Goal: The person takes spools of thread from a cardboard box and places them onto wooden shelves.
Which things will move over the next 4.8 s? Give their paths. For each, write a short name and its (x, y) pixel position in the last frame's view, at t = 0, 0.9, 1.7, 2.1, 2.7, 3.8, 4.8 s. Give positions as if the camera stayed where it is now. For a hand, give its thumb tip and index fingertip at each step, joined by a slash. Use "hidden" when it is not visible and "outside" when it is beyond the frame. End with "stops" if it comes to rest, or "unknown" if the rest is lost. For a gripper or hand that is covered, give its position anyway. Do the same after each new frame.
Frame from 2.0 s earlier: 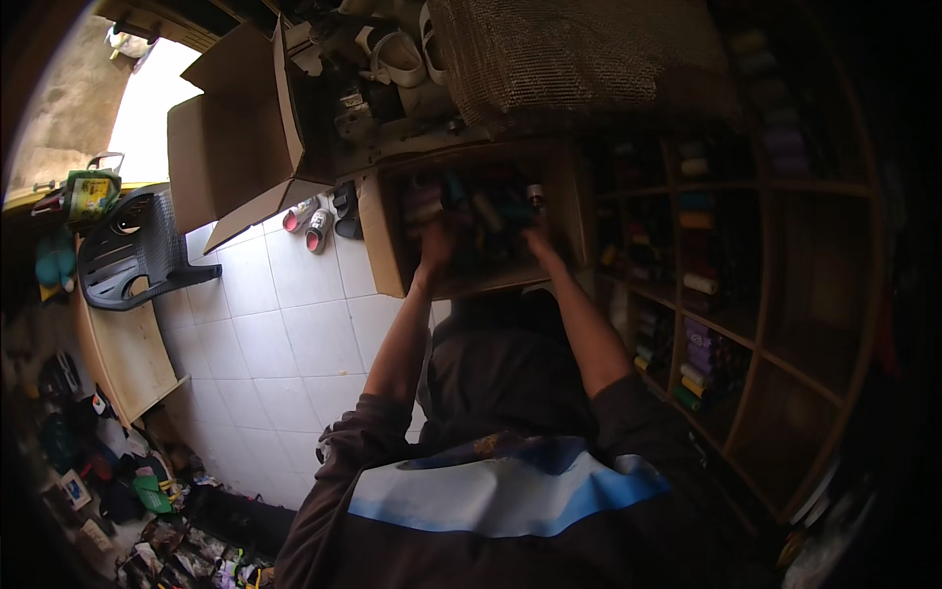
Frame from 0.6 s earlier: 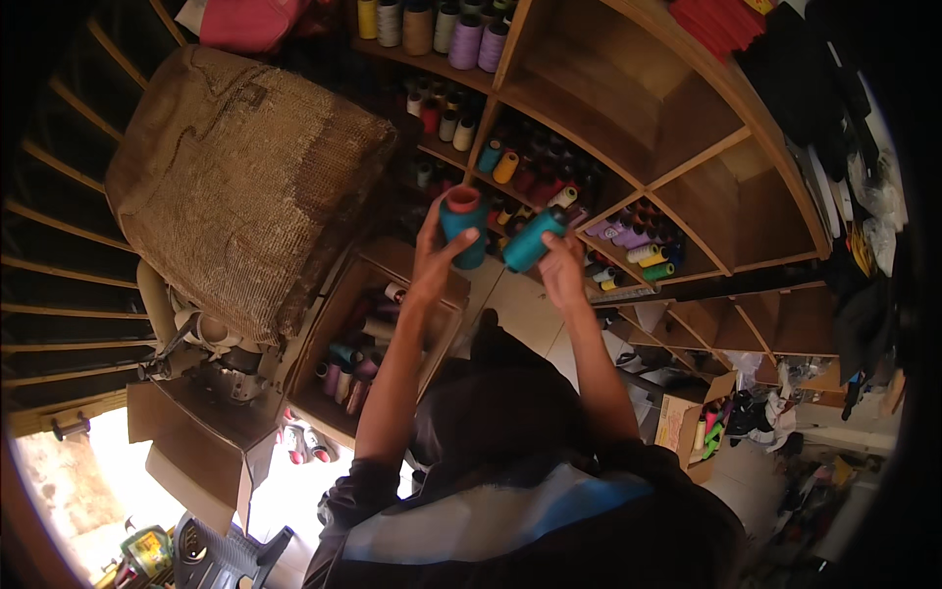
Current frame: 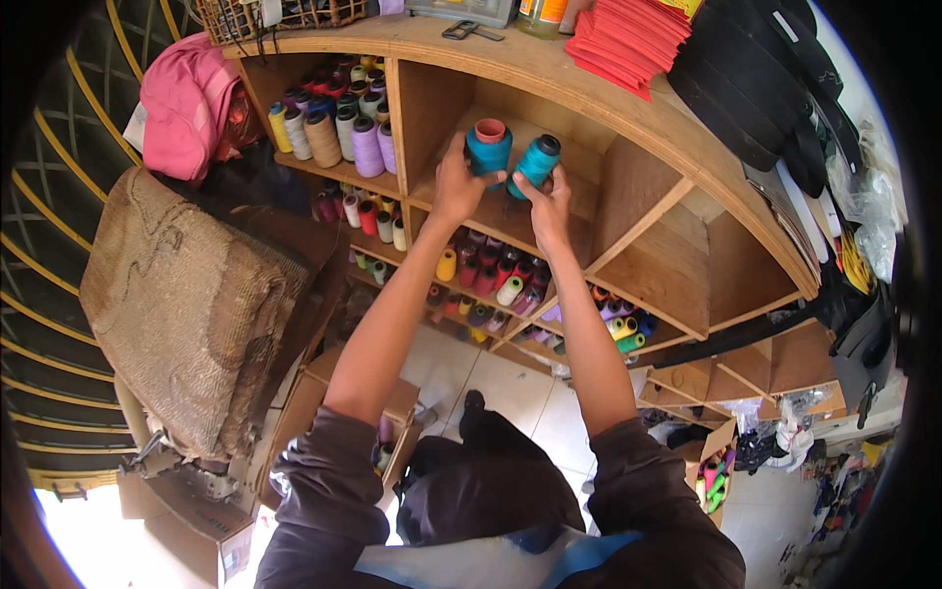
large teal thread spool: (489, 150) (490, 103) (489, 85) (483, 88) stops
slim teal thread spool: (534, 165) (512, 108) (511, 96) (510, 93) (504, 87) stops
left hand: (505, 176)/(480, 138) (487, 125)/(477, 102) (479, 118)/(479, 115) (482, 135)/(483, 129) (414, 328)/(412, 321) (336, 435)/(331, 418) (317, 473)/(313, 459)
right hand: (516, 175)/(534, 155) (498, 115)/(513, 107) (498, 118)/(518, 108) (503, 117)/(515, 113) (444, 260)/(445, 250) (368, 404)/(364, 396) (361, 406)/(361, 400)

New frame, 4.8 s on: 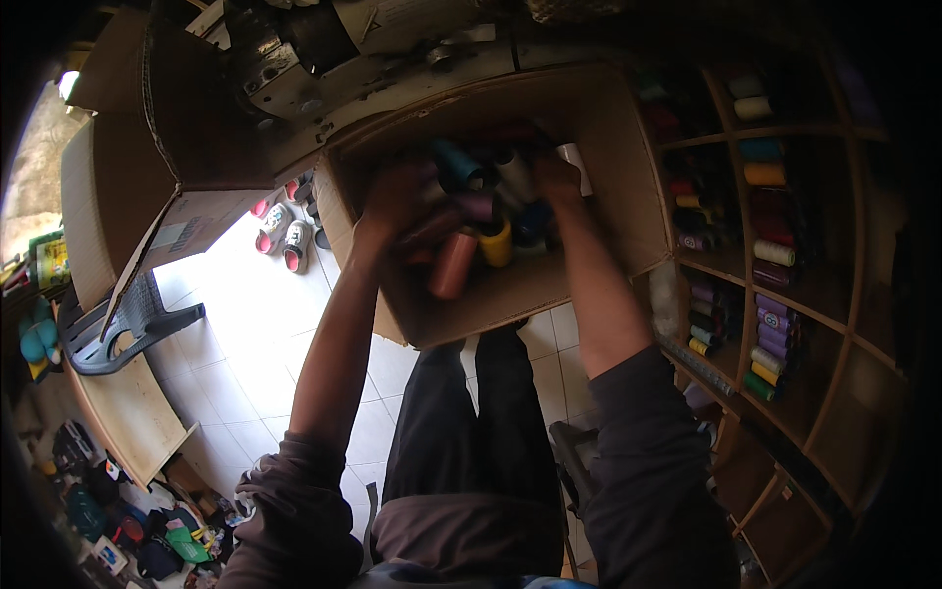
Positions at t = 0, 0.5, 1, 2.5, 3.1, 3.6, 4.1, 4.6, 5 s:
lavender thread spool: hidden hidden (640, 185) hidden (888, 208) (888, 206) (889, 209) (892, 221) (892, 221)
left hand: (428, 190)/(436, 168) (437, 194)/(436, 165) (540, 165)/(534, 122) unknown
right hand: (539, 167)/(540, 162) (482, 216)/(466, 198) (636, 228)/(639, 186) (878, 203)/(881, 214) (877, 206)/(881, 211) (876, 205)/(882, 213) (875, 199)/(879, 218) (864, 227)/(868, 229) (630, 213)/(638, 206)

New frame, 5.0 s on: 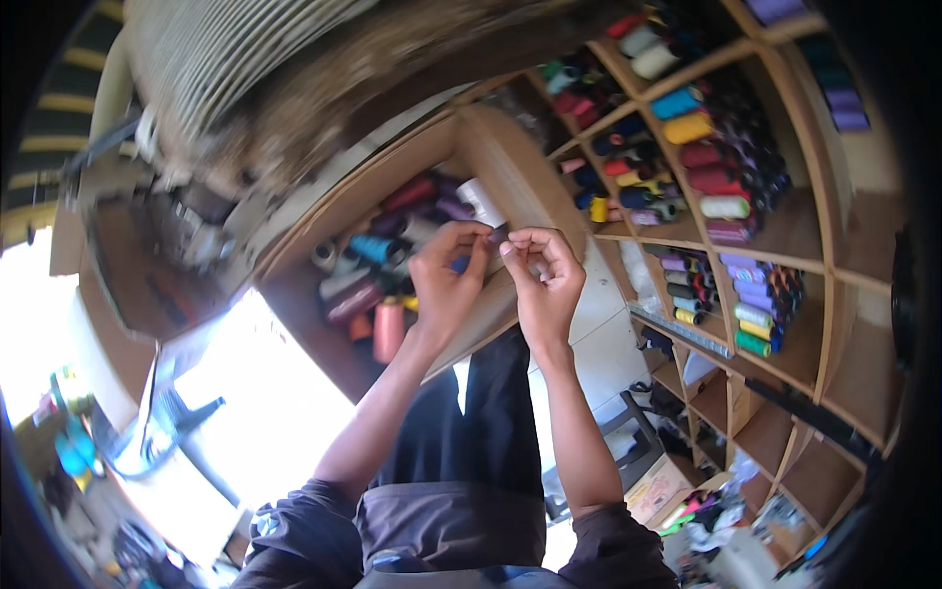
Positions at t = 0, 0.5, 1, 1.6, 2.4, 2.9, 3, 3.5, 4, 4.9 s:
white thread spool: hidden (336, 284) (349, 273) (364, 260) (515, 178) (804, 164) (833, 167) (861, 137) (845, 126) (849, 128)
pale blue thread spool: hidden hidden hidden (407, 244) (612, 226) (837, 263) (856, 265) (873, 184) (852, 154) (857, 153)
left hand: (480, 241)/(484, 230) (375, 311)/(363, 295) (374, 281)/(356, 260) (361, 284)/(349, 258) (527, 235)/(515, 173) (802, 209)/(801, 157) (826, 203)/(830, 160) (855, 157)/(856, 134) (832, 137)/(833, 115) (833, 133)/(831, 120)
right hand: (509, 250)/(515, 240) (409, 268)/(403, 252) (406, 270)/(412, 229) (400, 270)/(418, 209) (628, 245)/(621, 202) (840, 289)/(837, 243) (852, 287)/(856, 246) (863, 167)/(882, 196) (834, 142)/(846, 162) (841, 152)/(854, 170)

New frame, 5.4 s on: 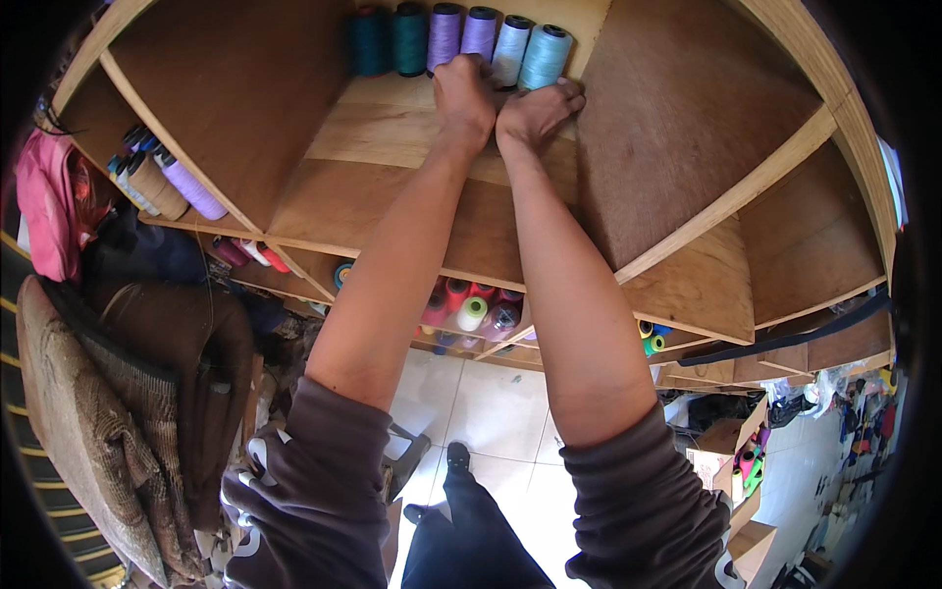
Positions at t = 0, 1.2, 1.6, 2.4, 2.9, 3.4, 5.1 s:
left hand: (487, 78)/(485, 70) (317, 566)/(306, 558) (323, 507)/(321, 499) (320, 502)/(311, 494) (315, 530)/(298, 515) (288, 526)/(282, 512) (286, 497)/(238, 451)
right hand: (526, 93)/(557, 83) (331, 514)/(321, 503) (343, 466)/(333, 456) (324, 455)/(317, 449) (342, 457)/(343, 455) (337, 438)/(334, 428) (344, 488)/(341, 445)

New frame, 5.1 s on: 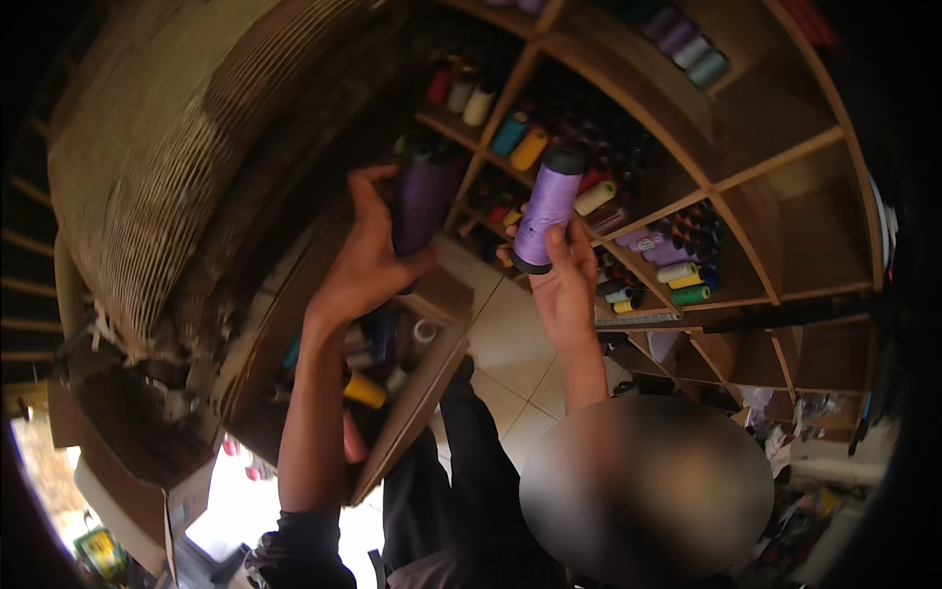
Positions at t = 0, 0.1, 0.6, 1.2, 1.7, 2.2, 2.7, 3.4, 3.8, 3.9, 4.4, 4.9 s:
dark purple thread spool: (419, 199) (527, 141) (693, 85) (699, 71) (700, 72) (705, 77) (706, 80) (721, 95) (728, 102) stops
lavender thread spool: (548, 211) (644, 179) (729, 111) (726, 87) (729, 90) (729, 92) (737, 92) (748, 85) hidden hidden hidden hidden
left hand: (452, 249)/(411, 182) (522, 179)/(502, 114) (696, 98)/(678, 66) (705, 93)/(690, 60) (702, 93)/(692, 64) (704, 95)/(695, 65) (701, 93)/(697, 68) (704, 102)/(703, 94) (684, 83)/(682, 71) (637, 119)/(635, 107) (359, 399)/(353, 387) (379, 367)/(379, 354)
right hand: (558, 240)/(549, 211) (624, 200)/(626, 173) (706, 107)/(719, 112) (706, 91)/(714, 101) (701, 97)/(702, 100) (699, 96)/(703, 103) (707, 99)/(714, 101) (716, 96)/(707, 96) (724, 107)/(714, 105) (685, 140)/(673, 142) (413, 364)/(410, 355) (384, 303)/(377, 286)

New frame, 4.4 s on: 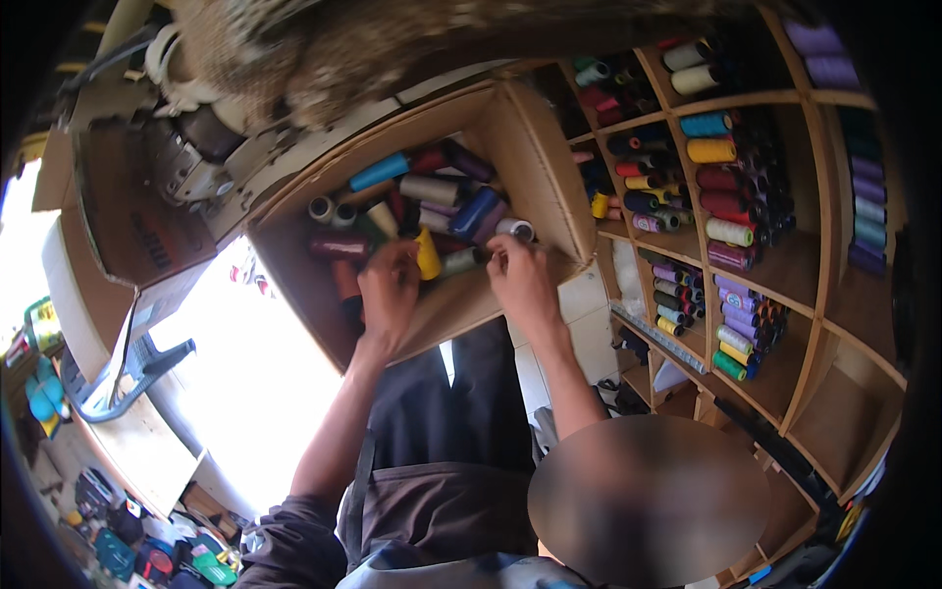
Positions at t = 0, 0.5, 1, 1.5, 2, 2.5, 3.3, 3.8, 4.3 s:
lavender thread spool: hidden hidden hidden hidden (490, 202) (731, 193) (863, 214) (866, 206) (867, 204)
dark purple thread spool: (468, 161) (468, 158) (467, 156) (523, 197) (639, 248) (757, 263) (867, 247) (872, 238) (875, 241)
left hand: (417, 259)/(417, 243) (444, 232)/(450, 218) (480, 229)/(484, 211) (507, 214)/(505, 194) (506, 219)/(500, 187) (709, 233)/(718, 170) (849, 228)/(859, 201) (852, 220)/(861, 195) (855, 216)/(865, 193)
right hand: (498, 256)/(499, 243) (481, 171)/(483, 151) (467, 168)/(486, 146) (531, 215)/(547, 195) (659, 254)/(652, 219) (735, 251)/(769, 227) (856, 238)/(866, 257) stops

